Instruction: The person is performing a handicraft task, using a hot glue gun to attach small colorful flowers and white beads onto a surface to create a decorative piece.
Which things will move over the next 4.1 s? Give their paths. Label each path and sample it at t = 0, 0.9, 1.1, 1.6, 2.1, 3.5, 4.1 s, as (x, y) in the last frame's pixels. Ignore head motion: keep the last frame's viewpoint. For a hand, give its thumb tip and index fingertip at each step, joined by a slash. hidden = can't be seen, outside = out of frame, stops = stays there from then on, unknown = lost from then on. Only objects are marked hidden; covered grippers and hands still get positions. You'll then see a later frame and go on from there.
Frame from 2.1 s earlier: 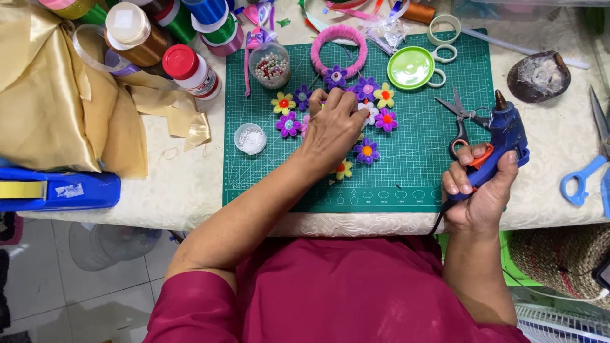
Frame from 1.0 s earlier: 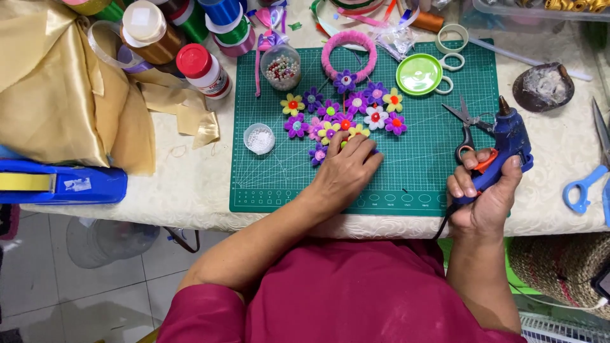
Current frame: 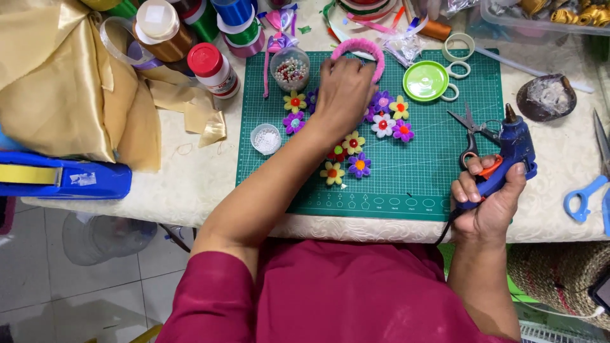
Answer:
blue hot glue gun: (515, 151) (514, 150) (512, 150) (511, 149) (512, 149) (507, 147) (418, 139)
fuzzy pink ring: (358, 63) (385, 81) stops
tiny white bead: hidden hidden hidden hidden hidden (264, 127) (363, 175)
left hand: (375, 87)/(372, 72) (380, 99)/(401, 79) (321, 96)/(317, 93) (265, 130)/(263, 129) (266, 128)/(263, 129) (262, 128)/(263, 131) (359, 173)/(361, 172)
right hand: (518, 165)/(488, 166) (517, 166)/(487, 165) (515, 165)/(486, 165) (515, 165)/(486, 165) (514, 165)/(485, 165) (510, 165)/(481, 166) (373, 170)/(386, 158)

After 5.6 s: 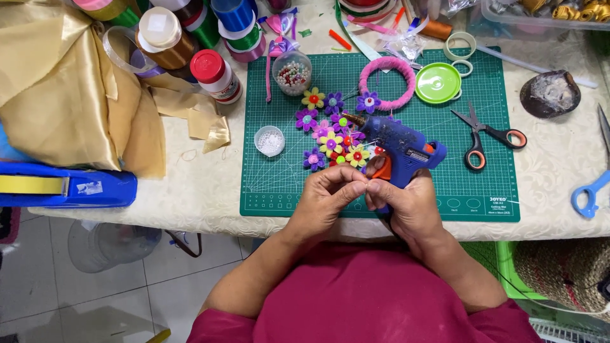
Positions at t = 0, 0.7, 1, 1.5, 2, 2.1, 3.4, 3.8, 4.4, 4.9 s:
blue hot glue gun: (402, 146) (413, 201) (413, 200) (410, 199) (411, 199) (411, 199) (495, 165) (533, 155) stops
tiny white bead: (368, 184) (344, 169) (345, 169) (343, 170) (343, 170) (343, 170) (327, 157) (392, 154) hidden hidden
left hand: (376, 186)/(377, 185) (341, 168)/(342, 168) (341, 170)/(343, 171) (342, 170)/(344, 172) (342, 171)/(344, 172) (342, 171)/(345, 171) (328, 160)/(331, 160) (389, 155)/(389, 157) (403, 141)/(403, 141) (405, 138)/(405, 138)
right hand: (365, 180)/(375, 173) (406, 217)/(397, 211) (406, 215)/(400, 215) (404, 214)/(401, 217) (404, 212)/(401, 219) (405, 213)/(402, 219) (490, 179)/(467, 173) (537, 169)/(508, 171) (536, 167)/(504, 168) (535, 166)/(502, 168)

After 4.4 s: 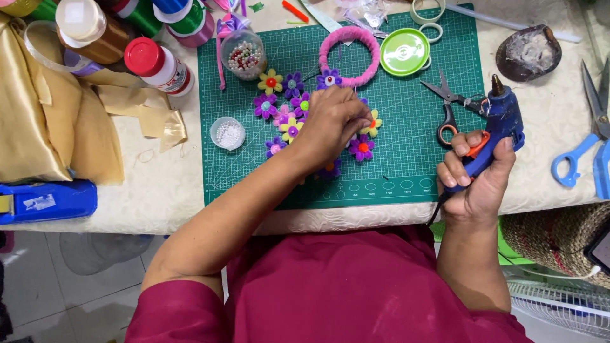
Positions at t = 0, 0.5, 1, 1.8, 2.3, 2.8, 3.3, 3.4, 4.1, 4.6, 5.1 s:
left hand: (368, 121)/(367, 122) (372, 118)/(372, 118) (368, 110)/(365, 115) (375, 116)/(370, 118) (366, 117)/(356, 125) (363, 121)/(356, 128) (364, 122)/(358, 129) (364, 122)/(358, 130) (362, 115)/(370, 111) (239, 78)/(240, 75) (183, 135)/(185, 134)

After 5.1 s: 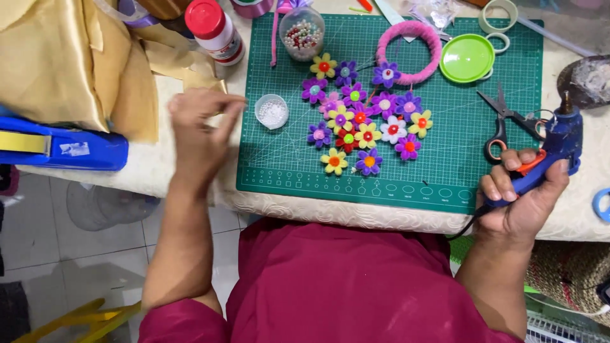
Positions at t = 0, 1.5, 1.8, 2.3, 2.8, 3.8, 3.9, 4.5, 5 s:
blue hot glue gun: (560, 143) (560, 144) (560, 144) (483, 151) (439, 140) stops
tiny white bead: hidden hidden (279, 114) (380, 178) (390, 181) (395, 187) (394, 187) (390, 183) (390, 184)
left hand: (240, 104)/(242, 103) (272, 100)/(267, 100) (280, 114)/(277, 117) (376, 178)/(375, 181) (392, 183)/(393, 180) (399, 194)/(401, 185) (399, 194)/(402, 185) (391, 187)/(393, 183) (393, 187)/(395, 186)
right hand: (560, 164)/(527, 162) (559, 165)/(526, 162) (553, 166)/(523, 162) (416, 185)/(451, 149) (391, 177)/(410, 158) (395, 181)/(403, 162) stops

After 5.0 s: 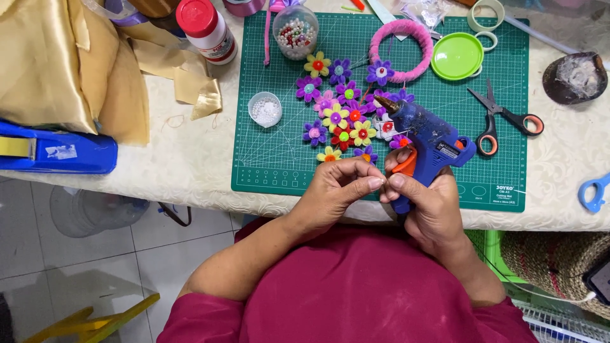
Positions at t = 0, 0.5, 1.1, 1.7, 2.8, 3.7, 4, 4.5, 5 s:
blue hot glue gun: (429, 137) (427, 138) (422, 137) (421, 137) (423, 137) (432, 140) (428, 140) (430, 142) (484, 153)
tiny white bead: (385, 180) (385, 183) (384, 179) (383, 178) (384, 178) (386, 184) (387, 182) (384, 180) (346, 149)
left hand: (388, 182)/(390, 181) (392, 188)/(392, 184) (384, 184)/(385, 176) (383, 182)/(386, 175) (382, 186)/(382, 171) (387, 186)/(388, 182) (388, 187)/(388, 179) (386, 185)/(386, 179) (346, 151)/(348, 148)
right hand: (388, 176)/(398, 160) (385, 178)/(397, 161) (385, 175)/(393, 159) (383, 176)/(391, 159) (383, 175)/(393, 158) (389, 176)/(402, 160) (388, 172)/(400, 156) (387, 173)/(401, 160) (461, 169)/(442, 162)

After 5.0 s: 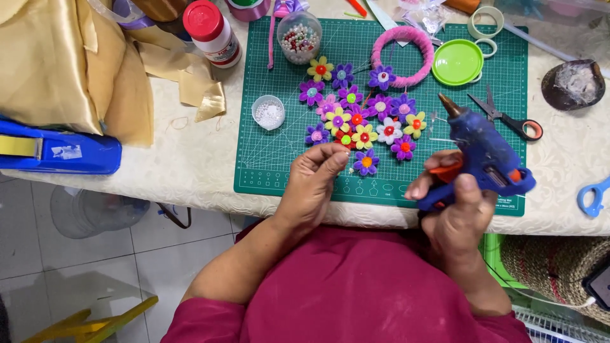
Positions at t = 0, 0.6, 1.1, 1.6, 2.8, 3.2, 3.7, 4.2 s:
blue hot glue gun: (484, 157) (433, 199) (429, 202) (428, 201) (426, 201) (503, 180) (553, 155) (551, 153)
tiny white bead: (349, 152) (355, 161) (358, 167) (359, 167) (357, 168) (360, 163) hidden hidden
left hand: (349, 155)/(350, 151) (354, 161)/(354, 158) (357, 165)/(358, 164) (358, 165)/(359, 164) (355, 165)/(356, 163) (357, 164)/(358, 160) (412, 141)/(411, 141) (416, 140)/(404, 143)
right hand: (462, 173)/(443, 166) (422, 216)/(411, 205) (418, 218)/(413, 214) (416, 218)/(413, 215) (416, 216)/(414, 216) (492, 198)/(463, 183) (555, 174)/(523, 170) (551, 171)/(520, 168)

